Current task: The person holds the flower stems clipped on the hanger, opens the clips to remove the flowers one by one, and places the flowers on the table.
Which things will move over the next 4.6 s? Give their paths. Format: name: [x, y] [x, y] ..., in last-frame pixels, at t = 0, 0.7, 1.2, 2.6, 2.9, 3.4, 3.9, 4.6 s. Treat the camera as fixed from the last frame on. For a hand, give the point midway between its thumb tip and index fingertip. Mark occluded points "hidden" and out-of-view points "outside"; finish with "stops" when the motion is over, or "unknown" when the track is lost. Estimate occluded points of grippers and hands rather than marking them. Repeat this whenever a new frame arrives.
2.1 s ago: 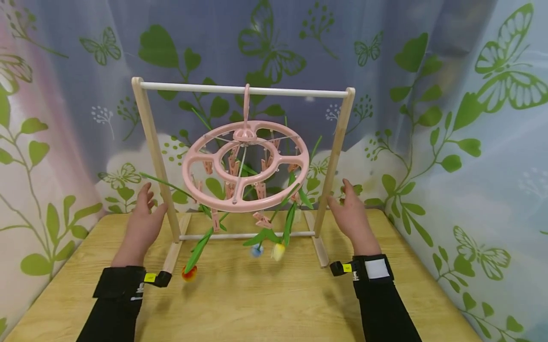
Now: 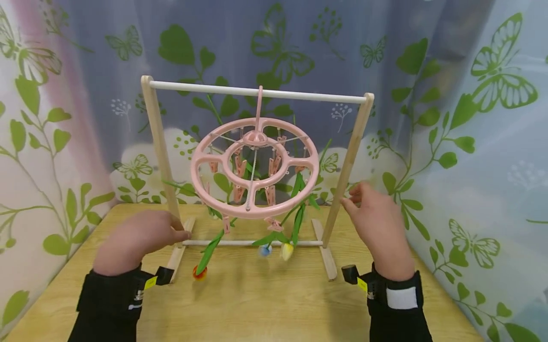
pink round clip hanger: [255, 164] [255, 164] [251, 163] [252, 171] [258, 171] [269, 164] [274, 165] [268, 167]
blue artificial tulip: [280, 227] [280, 227] [272, 219] [254, 219] [256, 208] [253, 216] [258, 217] [259, 212]
left hand: [192, 237] [260, 231] [263, 207] [242, 229] [237, 214] [252, 216] [256, 219] [258, 211]
right hand: [342, 197] [293, 222] [273, 211] [272, 255] [272, 236] [270, 216] [270, 215] [274, 208]

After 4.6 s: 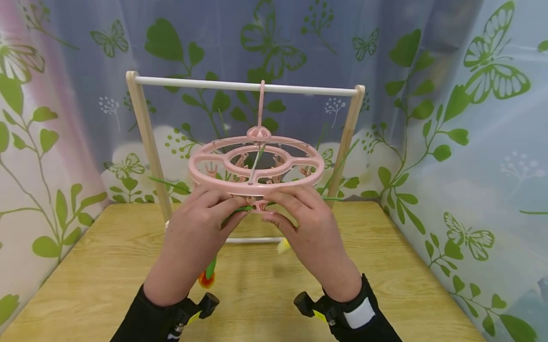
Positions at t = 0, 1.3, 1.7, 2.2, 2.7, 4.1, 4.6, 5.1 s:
blue artificial tulip: [244, 208] [242, 215] [241, 225] [239, 228] [234, 221] [234, 222] [235, 226] [236, 229]
left hand: [249, 209] [243, 217] [240, 228] [238, 230] [234, 224] [233, 225] [234, 228] [235, 232]
right hand: [265, 205] [270, 206] [272, 205] [271, 206] [284, 216] [283, 218] [282, 223] [282, 227]

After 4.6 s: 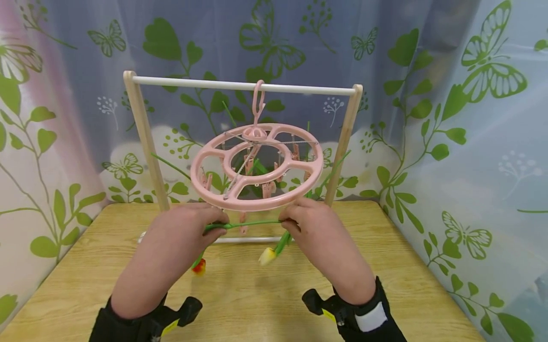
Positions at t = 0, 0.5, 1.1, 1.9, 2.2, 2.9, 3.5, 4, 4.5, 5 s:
blue artificial tulip: [233, 226] [234, 229] [236, 231] [238, 237] [238, 240] [238, 247] [239, 253] [240, 256] stops
left hand: [232, 228] [233, 232] [232, 234] [233, 241] [233, 243] [231, 251] [231, 255] [231, 259] [231, 258] [231, 254]
right hand: [280, 223] [280, 227] [279, 230] [278, 235] [278, 236] [278, 243] stops

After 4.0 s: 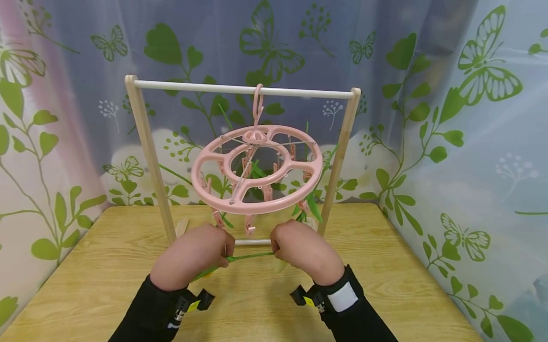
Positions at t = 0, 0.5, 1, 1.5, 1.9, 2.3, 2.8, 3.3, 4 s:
blue artificial tulip: [240, 257] [240, 260] [240, 260] [239, 261] [239, 264] [239, 265] [239, 267] stops

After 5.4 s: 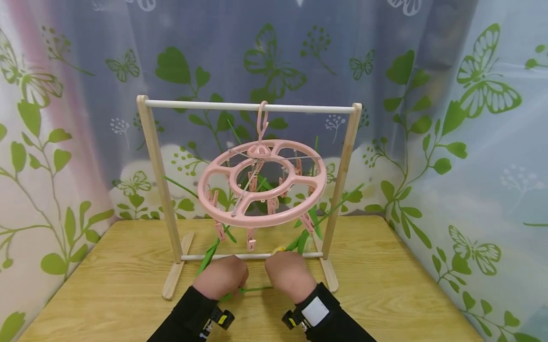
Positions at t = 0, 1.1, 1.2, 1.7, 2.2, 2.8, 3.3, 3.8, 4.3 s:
blue artificial tulip: [246, 290] [245, 293] [245, 293] [245, 293] [246, 293] [260, 289] stops
yellow artificial tulip: [309, 230] [309, 230] [309, 230] [309, 230] [309, 230] [309, 230] [309, 230] [300, 232] [290, 232]
left hand: [239, 280] [240, 281] [242, 278] [244, 275] [245, 277] [261, 275] [287, 263] [279, 237] [265, 224]
right hand: [277, 269] [275, 272] [275, 272] [272, 273] [273, 276] [278, 276] [288, 271] [293, 269] [302, 243]

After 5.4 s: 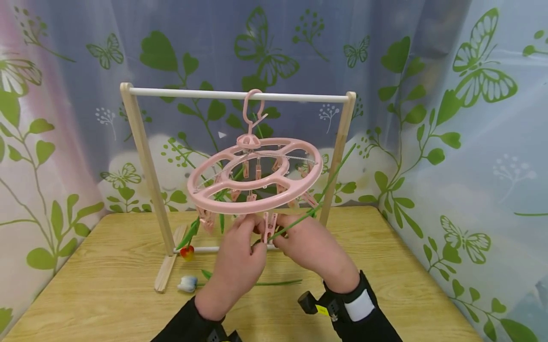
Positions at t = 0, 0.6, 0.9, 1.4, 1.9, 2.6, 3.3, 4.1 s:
yellow artificial tulip: [284, 229] [270, 219] [271, 215] [275, 231] [265, 236] [259, 230] [252, 231] [246, 227]
left hand: [263, 234] [263, 229] [262, 227] [264, 235] [261, 238] [262, 240] [255, 228] [252, 228]
right hand: [270, 227] [270, 219] [274, 220] [280, 237] [269, 254] [269, 215] [269, 224] [263, 224]

